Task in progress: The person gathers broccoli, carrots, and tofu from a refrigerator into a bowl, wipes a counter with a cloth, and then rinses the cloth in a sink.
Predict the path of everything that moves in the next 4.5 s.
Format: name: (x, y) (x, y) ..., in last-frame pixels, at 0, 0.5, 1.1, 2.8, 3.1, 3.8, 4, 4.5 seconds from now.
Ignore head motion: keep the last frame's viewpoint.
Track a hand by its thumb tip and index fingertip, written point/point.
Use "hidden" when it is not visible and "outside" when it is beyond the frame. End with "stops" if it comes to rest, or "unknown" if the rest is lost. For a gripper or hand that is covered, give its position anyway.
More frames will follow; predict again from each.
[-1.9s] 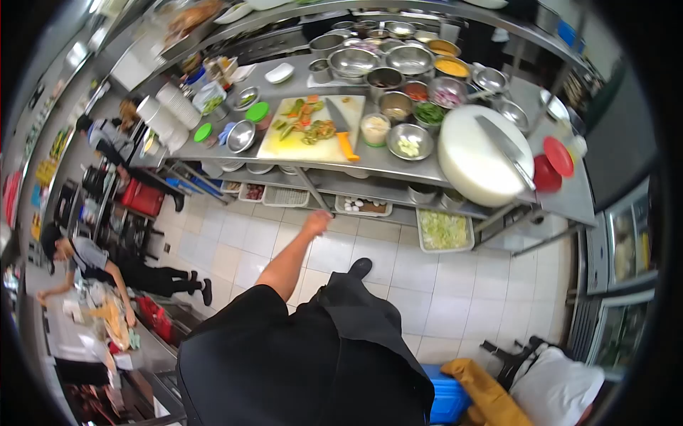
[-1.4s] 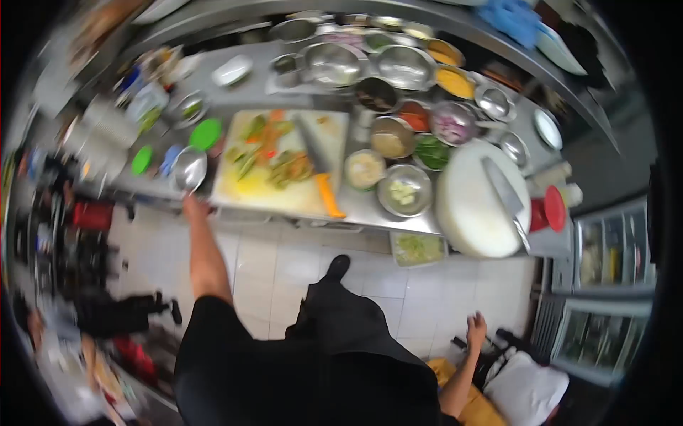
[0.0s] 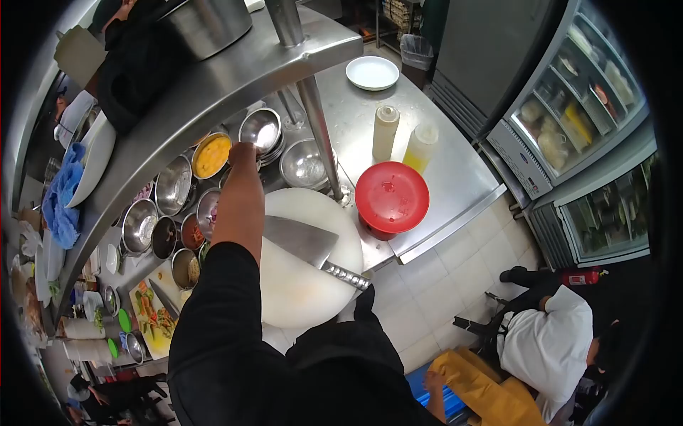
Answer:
steel mixing bowl: (259, 129) (234, 128) (426, 240) (524, 192) (526, 194) (512, 194) (505, 195) (523, 207)
glass door of vegetable fridge: (610, 218) (610, 218) (610, 218) (611, 215) (621, 227) (617, 229) (616, 228) (629, 230)
left hand: (257, 149)/(245, 149) (230, 154)/(223, 152) (408, 268)/(415, 253) (528, 198)/(519, 191) (529, 200)/(522, 194) (513, 198)/(507, 192) (506, 200)/(500, 193) (522, 209)/(518, 201)
right hand: (426, 370)/(425, 370) (425, 352)/(431, 346) (510, 303)/(507, 284) unknown

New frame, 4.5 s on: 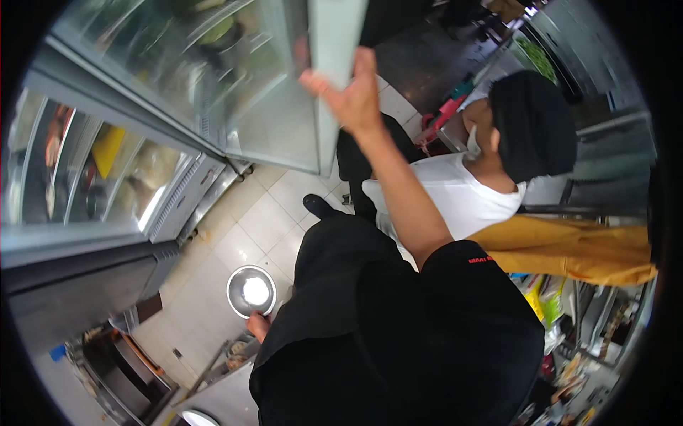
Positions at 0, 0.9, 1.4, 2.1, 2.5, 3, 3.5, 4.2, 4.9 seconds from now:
steel mixing bowl: (252, 292) (292, 255) (255, 149) (232, 119) (242, 118) (240, 124) (239, 119) (238, 125) (235, 125)
glass door of vegetable fridge: (229, 69) (90, 216) (121, 197) stops
bunch of broccoli florets: hidden hidden hidden hidden (229, 83) (239, 125) stops
left hand: (258, 309)/(250, 304) (287, 270)/(284, 268) (250, 165)/(247, 164) (234, 126)/(231, 129) (241, 126)/(240, 129) (240, 133)/(237, 132) (239, 132)/(235, 130) (237, 140)/(232, 137) (237, 140)/(232, 136)
right hand: (309, 76)/(331, 57) (184, 172)/(188, 170) (213, 99)/(222, 92) (213, 101)/(217, 87) (225, 98)/(228, 84) (220, 105)/(221, 90) (213, 107)/(212, 100) (244, 120)/(233, 115) (226, 108)/(226, 99)

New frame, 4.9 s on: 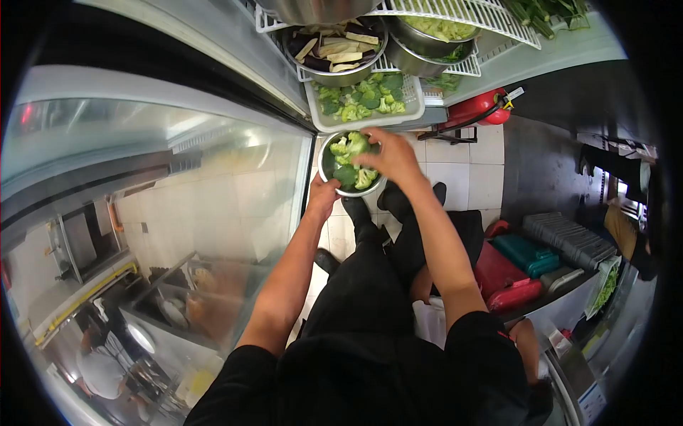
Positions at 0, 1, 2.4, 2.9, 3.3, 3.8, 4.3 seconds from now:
steel mixing bowl: (351, 163) (251, 332) (221, 408) stops
steel mixing bowl: hidden (275, 245) (257, 268) (265, 290) (258, 311) (256, 338) (209, 338)
bunch of broccoli florets: (351, 162) (251, 333) (221, 409) stops
left hand: (340, 180)/(336, 163) (250, 341)/(244, 331) (244, 416)/(244, 411) (245, 388)/(245, 387) (282, 401)/(281, 401) outside outside
right hand: (360, 152)/(368, 133) (278, 236)/(269, 225) (257, 264)/(250, 254) (263, 289)/(257, 279) (257, 312)/(253, 304) (249, 338)/(247, 333) (194, 335)/(186, 333)

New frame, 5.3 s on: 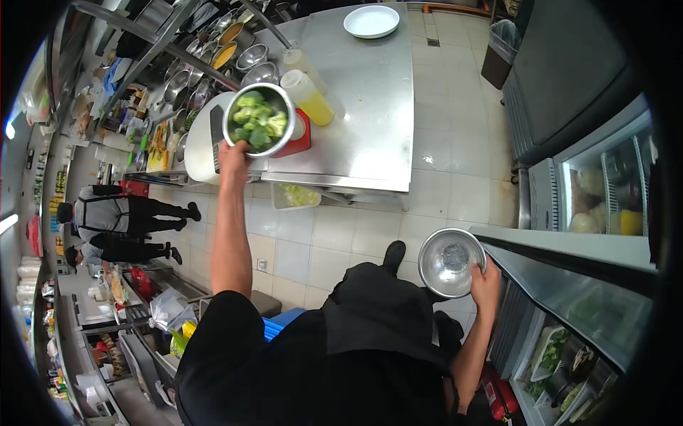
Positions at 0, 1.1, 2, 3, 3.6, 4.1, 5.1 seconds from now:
steel mixing bowl: (259, 119) (448, 274) (489, 305) (442, 256) (379, 200) (438, 206) (487, 129)
glass door of vegetable fridge: (582, 293) (582, 293) (582, 293) (582, 293) (651, 193) hidden hidden
bunch of broccoli florets: (258, 120) (450, 275) (490, 304) (443, 257) (379, 201) (437, 206) (488, 129)
left hand: (246, 143)/(241, 130) (455, 274)/(458, 268) (495, 296)/(494, 293) (440, 256)/(445, 252) (361, 201)/(374, 197) (423, 195)/(430, 196) (482, 118)/(482, 121)
right hand: (474, 264)/(476, 249) (549, 358)/(549, 358) (554, 358)/(553, 356) (541, 288)/(547, 273) (495, 207)/(522, 197) outside (489, 219)/(492, 215)

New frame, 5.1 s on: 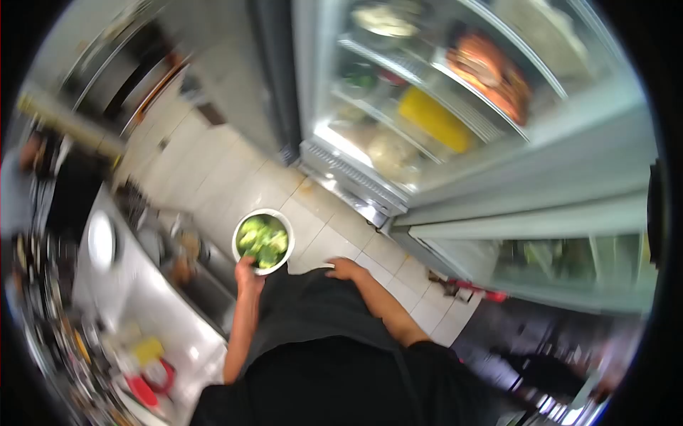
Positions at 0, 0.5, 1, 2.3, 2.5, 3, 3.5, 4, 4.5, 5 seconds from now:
steel mixing bowl: (263, 241) (184, 193) (200, 185) (355, 308) (360, 318) (386, 337) (341, 326) (313, 313) (316, 312) (348, 323)
glass door of vegetable fridge: (544, 256) (544, 256) (544, 256) (588, 298) (578, 347) (553, 362) (446, 233) stops
white plastic tray of broccoli: (471, 243) (471, 243) (471, 243) (471, 243) (471, 243) (471, 243) (471, 243) (471, 240) (475, 242) (487, 261)
bunch of broccoli florets: (263, 242) (183, 194) (199, 186) (356, 307) (359, 318) (384, 337) (338, 328) (311, 315) (315, 314) (345, 324)
left hand: (251, 253)/(255, 244) (176, 204)/(181, 197) (188, 194)/(197, 188) (375, 318)/(366, 306) (377, 328)/(368, 317) (382, 348)/(385, 331) (334, 329)/(336, 318) (319, 328)/(312, 318) (321, 325)/(313, 314) (345, 336)/(343, 321)
right hand: (330, 268)/(330, 258) (329, 45)/(364, 26) (389, 107)/(418, 111) (581, 321)/(572, 311) (557, 354)/(553, 348) outside/(465, 424) (467, 297)/(462, 289) (478, 238)/(473, 239) (476, 239)/(467, 241) (418, 316)/(413, 321)

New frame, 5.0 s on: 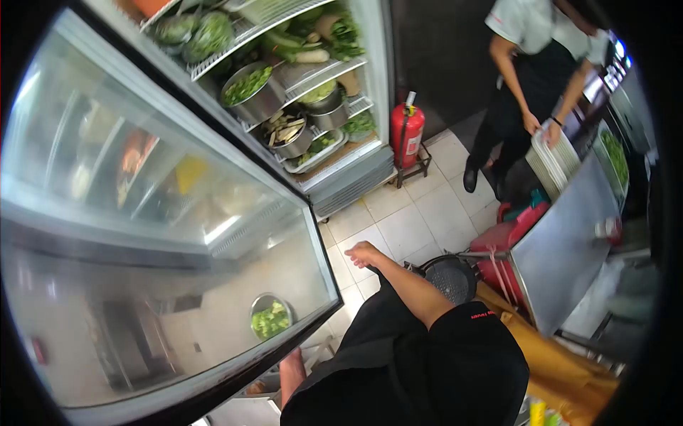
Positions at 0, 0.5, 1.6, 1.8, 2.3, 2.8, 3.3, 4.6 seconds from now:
steel mixing bowl: (271, 317) (336, 288) (243, 330) (243, 350) (226, 392) (217, 381) (207, 349) (189, 296)
glass door of vegetable fridge: (149, 234) (325, 103) (279, 98) (279, 98) (279, 98) (279, 98) hidden hidden
glass door of meat and tofu fridge: (161, 181) (161, 181) (161, 181) (161, 181) (126, 180) (110, 270) (258, 77) (48, 181)
bunch of broccoli florets: (270, 321) (338, 289) (243, 330) (244, 349) (227, 392) (218, 381) (208, 350) (190, 296)
left hand: (276, 327)/(271, 319) (329, 310)/(333, 297) (250, 341)/(252, 337) (252, 360)/(254, 357) (239, 401)/(239, 398) (227, 391)/(228, 387) (211, 363)/(213, 357) (188, 309)/(192, 303)
right hand: (344, 247)/(351, 253) (441, 200)/(426, 196) (196, 269)/(187, 257) (107, 256)/(99, 254) (70, 245)/(61, 237) (81, 331)/(77, 329) (311, 349)/(316, 334) (36, 171)/(34, 170)

